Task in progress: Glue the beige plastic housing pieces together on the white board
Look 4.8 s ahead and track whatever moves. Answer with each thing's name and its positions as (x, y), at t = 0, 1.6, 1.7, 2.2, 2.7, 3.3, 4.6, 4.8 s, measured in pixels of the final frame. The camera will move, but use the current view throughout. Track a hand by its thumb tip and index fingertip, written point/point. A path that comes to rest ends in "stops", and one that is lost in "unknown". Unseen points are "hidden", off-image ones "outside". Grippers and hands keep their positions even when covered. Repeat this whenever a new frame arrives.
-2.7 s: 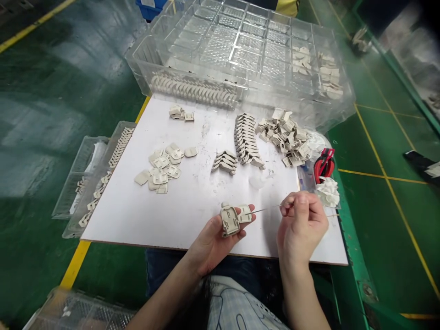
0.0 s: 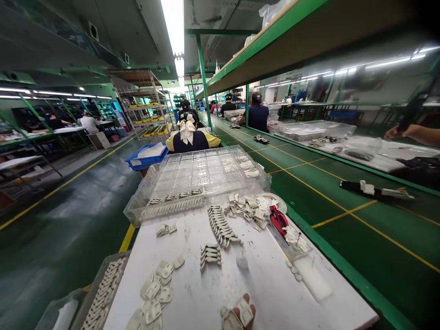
beige angled plastic housing: hidden hidden (227, 324) (232, 322) (235, 319) (244, 322) (248, 325) (248, 326)
small beige plastic cover: hidden (256, 294) (249, 297) (239, 322) (240, 320) (245, 326) hidden hidden

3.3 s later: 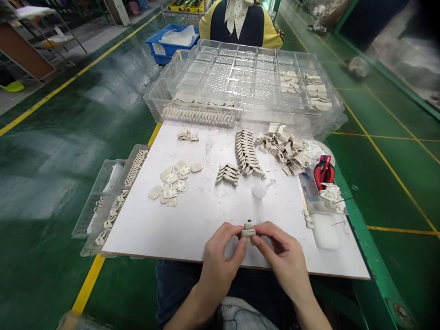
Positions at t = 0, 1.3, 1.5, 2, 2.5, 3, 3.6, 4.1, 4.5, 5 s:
crumpled white tissue: (332, 196) (332, 196) (332, 196) (332, 196) (332, 196) (332, 196) (333, 193) (352, 250) (263, 229) (262, 221)
left hand: (244, 236)/(250, 235) (248, 236)/(251, 243) stops
right hand: (251, 237)/(247, 231) (253, 237)/(254, 243) (253, 237)/(253, 242) (252, 239)/(252, 237) (253, 239)/(254, 242) (257, 240)/(256, 235) (344, 197)/(343, 193) (345, 236)/(346, 242) (261, 236)/(259, 236) (263, 241)/(249, 236)

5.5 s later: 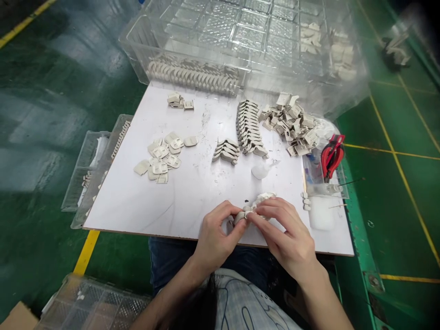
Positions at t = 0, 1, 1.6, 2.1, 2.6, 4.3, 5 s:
beige angled plastic housing: (241, 217) (240, 217) (240, 216) (236, 213) (235, 213) (222, 216) (228, 236)
beige slotted plastic cover: hidden hidden hidden hidden hidden (282, 168) (232, 207)
crumpled white tissue: (261, 202) (260, 207) (276, 209) (353, 178) (339, 184) stops
left hand: (245, 218)/(245, 224) (244, 216)/(243, 220) (240, 214)/(239, 220) (240, 210)/(236, 216) (234, 211)/(234, 210) (213, 231)/(233, 213) (230, 256)/(238, 223)
right hand: (260, 220)/(245, 215) (268, 221)/(252, 214) (271, 219)/(264, 209) (367, 174)/(375, 168) (358, 214)/(359, 202) (292, 155)/(289, 163) (261, 195)/(253, 205)

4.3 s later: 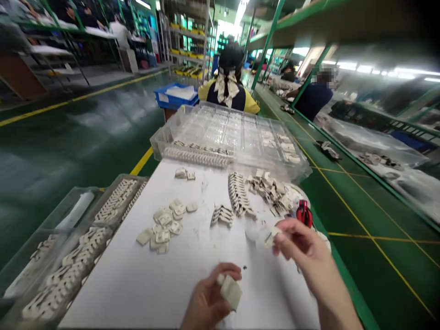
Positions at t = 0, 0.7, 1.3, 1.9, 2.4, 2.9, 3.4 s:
beige angled plastic housing: (230, 291) (238, 315) (227, 308) (220, 282) stops
beige slotted plastic cover: (272, 237) (239, 278) (235, 291) (234, 271) stops
small translucent glue bottle: (253, 234) (253, 234) (253, 234) (287, 245) (270, 249) (268, 250) (266, 250)
left hand: (225, 309)/(238, 286) outside/(245, 298) (221, 324)/(232, 308) (209, 275)/(225, 263) (211, 278)/(228, 268) (214, 276)/(232, 269) (213, 275)/(234, 269)
right hand: (276, 228)/(276, 232) (261, 262)/(255, 274) (247, 276)/(240, 281) (288, 238)/(282, 238) (263, 235)/(274, 259) (260, 236)/(270, 260) (258, 235)/(267, 260)

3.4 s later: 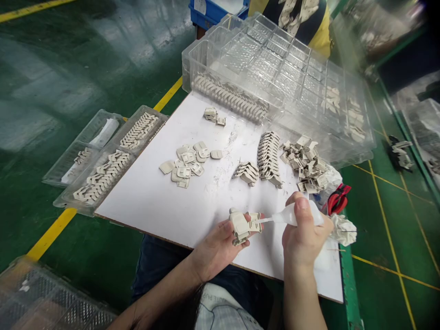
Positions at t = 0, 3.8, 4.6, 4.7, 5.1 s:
beige angled plastic housing: (239, 226) (255, 229) stops
beige slotted plastic cover: (254, 222) (270, 230) stops
thin metal rod: hidden (417, 275) (302, 241) (301, 240) (400, 267)
small translucent glue bottle: (300, 214) (274, 202) stops
left hand: (233, 218)/(253, 219) (246, 215)/(262, 220) (245, 214)/(258, 219) (244, 214)/(258, 219) (247, 216)/(263, 220)
right hand: (298, 198)/(295, 224) (385, 246)/(353, 246) (327, 233)/(310, 246) (332, 235)/(313, 247) outside/(411, 283)

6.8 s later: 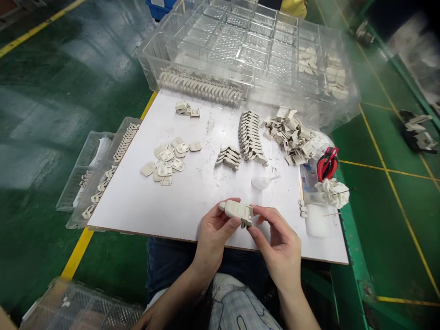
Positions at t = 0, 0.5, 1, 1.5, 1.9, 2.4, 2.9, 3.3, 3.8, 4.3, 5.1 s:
beige angled plastic housing: (236, 211) (246, 208) (247, 211) (249, 214) (247, 219) (243, 218) (250, 220) (243, 234) (133, 204) stops
beige angled plastic housing: hidden hidden hidden hidden hidden hidden hidden hidden (222, 163) (222, 162) (229, 171)
left hand: (241, 217)/(238, 203) (248, 223)/(240, 200) (236, 225)/(250, 220) (235, 230)/(248, 228) (239, 229)/(250, 229) (235, 227)/(244, 231) (226, 224)/(239, 221) (230, 228)/(231, 226) (129, 209)/(122, 211) (107, 223)/(79, 214) (171, 229)/(180, 231)
right hand: (249, 226)/(251, 210) (249, 223)/(250, 206) (246, 225)/(243, 214) (251, 226)/(245, 213) (248, 231)/(245, 218) (243, 232)/(241, 219) (246, 232)/(243, 211) (237, 232)/(231, 216) (232, 204)/(226, 195) (232, 167)/(228, 164) (235, 175)/(228, 169)

